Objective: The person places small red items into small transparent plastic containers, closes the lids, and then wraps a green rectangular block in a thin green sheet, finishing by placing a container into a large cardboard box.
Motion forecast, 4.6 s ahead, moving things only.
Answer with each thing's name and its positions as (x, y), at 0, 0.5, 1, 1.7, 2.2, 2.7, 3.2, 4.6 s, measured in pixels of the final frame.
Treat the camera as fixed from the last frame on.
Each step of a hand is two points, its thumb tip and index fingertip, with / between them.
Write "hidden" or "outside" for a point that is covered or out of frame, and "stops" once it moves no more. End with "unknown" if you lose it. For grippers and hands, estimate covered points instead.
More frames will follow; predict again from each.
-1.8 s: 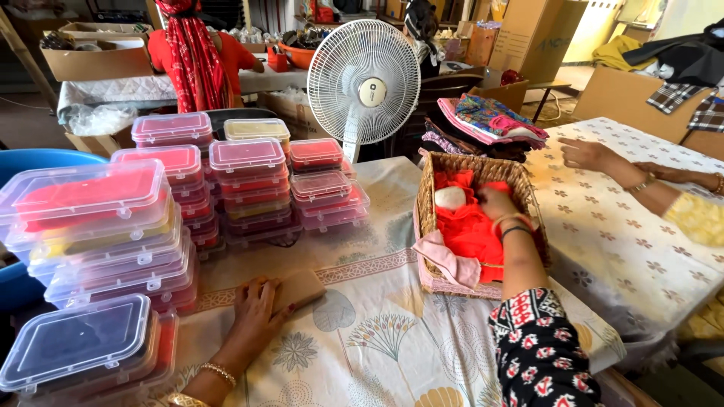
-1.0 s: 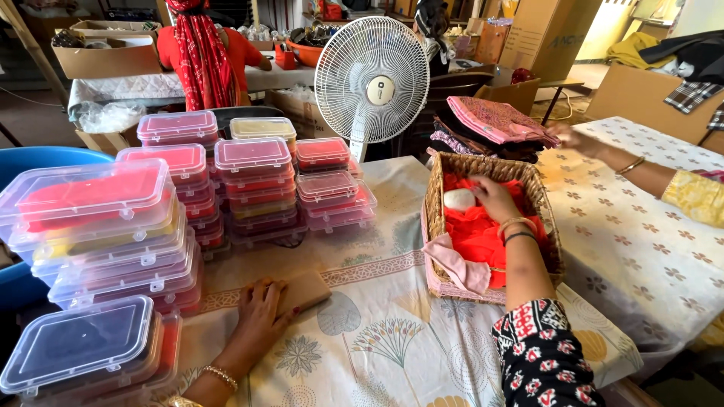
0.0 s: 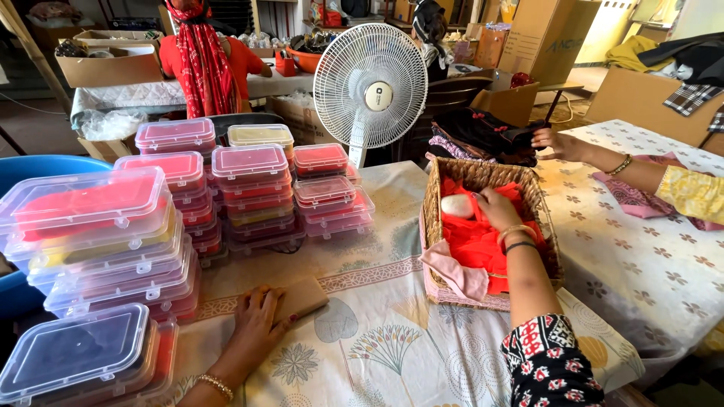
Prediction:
thin green sheet: hidden hidden hidden hidden (475, 175) (428, 159) (370, 138) (240, 394)
white rounded lump: (457, 206) (452, 209) (454, 210) (459, 209) (463, 207) (462, 214) (463, 211) (481, 231)
left hand: (294, 318)/(281, 292) (293, 313)/(281, 289) (436, 190)/(435, 188) (451, 174)/(456, 170) (469, 147)/(474, 141) (465, 172)/(473, 168) (430, 71)/(425, 72) (254, 338)/(252, 331)
right hand: (476, 198)/(479, 201) (454, 206)/(452, 197) (461, 221)/(457, 201) (459, 209)/(463, 197) (456, 209)/(465, 181) (450, 215)/(463, 196) (457, 200)/(472, 202) (498, 175)/(503, 180)

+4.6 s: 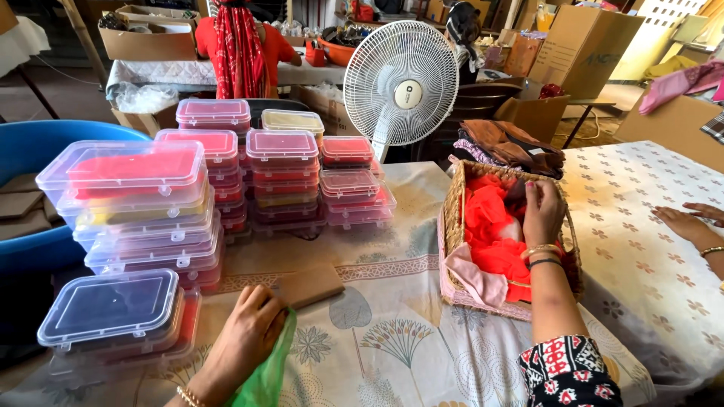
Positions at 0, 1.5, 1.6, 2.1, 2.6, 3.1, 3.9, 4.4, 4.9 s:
thin green sheet: (269, 367) (293, 295) (295, 295) (320, 359) (300, 357) (297, 308) (288, 351) (286, 344) (266, 347)
brown rectangular block: (307, 287) (307, 287) (307, 287) (307, 287) (307, 287) (313, 287) (324, 286) (350, 265) (301, 297)
bunch of red fabric: (493, 232) (506, 253) stops
left hand: (284, 316)/(283, 309) (258, 255)/(241, 249) (254, 256)/(245, 250) (312, 282)/(298, 264) (279, 273)/(281, 268) (322, 312)/(326, 311) (327, 338)/(314, 304) (335, 338)/(331, 301) (337, 340)/(336, 314)
right hand: (531, 182)/(535, 187) (345, 278)/(343, 270) (349, 270)/(350, 263) (333, 270)/(326, 265) (336, 292)/(334, 290) (336, 272)/(337, 274) (332, 304)/(328, 276) (350, 280)/(357, 260) (311, 297)/(308, 284)

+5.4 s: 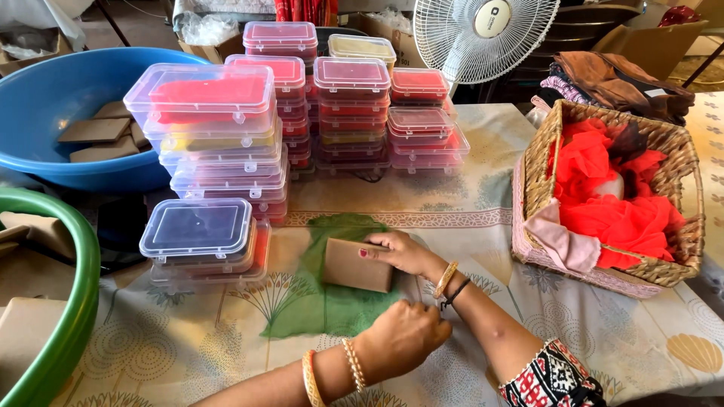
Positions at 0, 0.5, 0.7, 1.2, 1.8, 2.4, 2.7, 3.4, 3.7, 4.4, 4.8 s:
thin green sheet: (330, 288) (342, 289) (346, 287) (356, 280) (362, 273) (356, 275) (359, 279) (360, 281) (365, 273) (381, 250) (379, 247)
brown rectangular block: (358, 265) (357, 265) (361, 265) (368, 258) (371, 251) (371, 251) (372, 254) (374, 252) (374, 249) stops
left hand: (428, 338)/(427, 333) (372, 254)/(354, 233) (368, 289)/(367, 241) (367, 280)/(371, 233) (368, 239)/(359, 229) (341, 224)/(347, 217) (375, 271)/(387, 248) (371, 273)/(380, 259) (375, 269)/(380, 257) (358, 266)/(370, 252) (348, 237)/(360, 232)
right hand: (362, 254)/(360, 250) (383, 236)/(394, 211) (389, 240)/(390, 232) (414, 222)/(407, 220) (412, 228)/(405, 213) (406, 250)/(404, 242) (426, 256)/(414, 246) (407, 294)/(408, 274) (401, 265)/(405, 254) (406, 232)/(409, 230) (400, 246)/(398, 233)

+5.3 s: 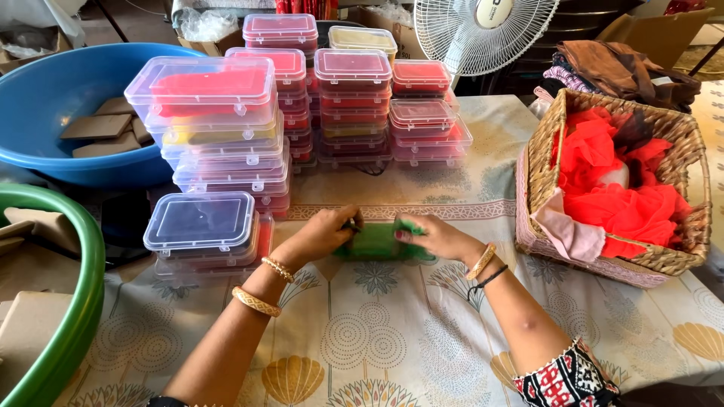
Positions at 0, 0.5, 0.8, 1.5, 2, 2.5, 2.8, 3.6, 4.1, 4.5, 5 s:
thin green sheet: (378, 242) (371, 240) (373, 241) (384, 238) (383, 237) (384, 237) (382, 237) (384, 238) (384, 238) (387, 235) (392, 236)
brown rectangular block: (376, 242) (371, 240) (373, 241) (381, 238) (381, 237) (381, 239) (380, 238) (381, 238) (381, 237) (387, 235) (391, 236)
left hand: (352, 229)/(359, 223) (340, 220)/(342, 217) (340, 214)/(354, 204) (386, 243)/(382, 234) (384, 246)/(379, 220) (388, 252)/(376, 223) (389, 252)/(377, 224) (387, 255)/(377, 216) (387, 257)/(380, 214) (372, 257)/(376, 206) (359, 234)/(367, 221)
right hand: (396, 241)/(394, 237) (392, 227)/(395, 229) (388, 225)/(394, 227) (396, 217)/(402, 214) (400, 215)/(404, 215) (415, 218)/(412, 213) (397, 224)/(394, 207) (409, 232)/(398, 215) (389, 229)/(386, 221) (401, 224)/(396, 217) (411, 223)/(405, 213)

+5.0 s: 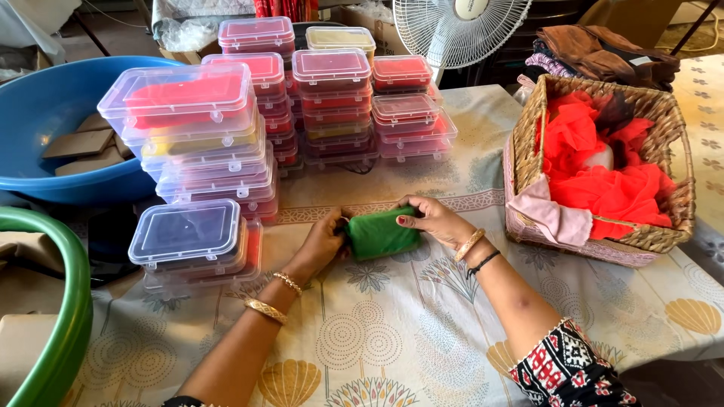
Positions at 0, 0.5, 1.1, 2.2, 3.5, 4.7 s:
thin green sheet: (381, 234) (380, 237) (383, 235) (384, 237) (398, 230) (398, 233)
brown rectangular block: (381, 234) (380, 237) (382, 235) (384, 237) (397, 230) (387, 234)
clear container with dark contents: (185, 232) (185, 232) (185, 232) (185, 232) (185, 232) (201, 227)
left hand: (349, 234)/(357, 221) (349, 230)/(355, 222) (366, 229)/(366, 212) (361, 225)/(362, 210) (400, 255)/(392, 210) (210, 268)/(198, 209)
right hand: (399, 220)/(394, 210) (396, 229)/(389, 215) (393, 225)/(389, 213) (392, 220)/(400, 213) (416, 195)/(417, 199) (413, 214)/(417, 204)

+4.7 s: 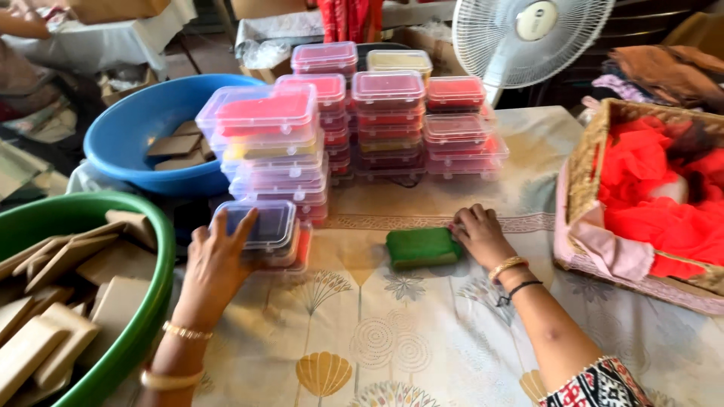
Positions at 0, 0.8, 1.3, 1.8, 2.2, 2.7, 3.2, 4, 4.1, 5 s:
clear container with dark contents: (255, 225) (443, 168) (460, 121) stops
left hand: (259, 263)/(254, 209) (420, 198)/(422, 162) (443, 132)/(447, 120) (445, 134)/(445, 113) (455, 237)/(446, 225) (312, 263)/(312, 249) (305, 292)/(315, 232) (288, 285)/(313, 263) stops

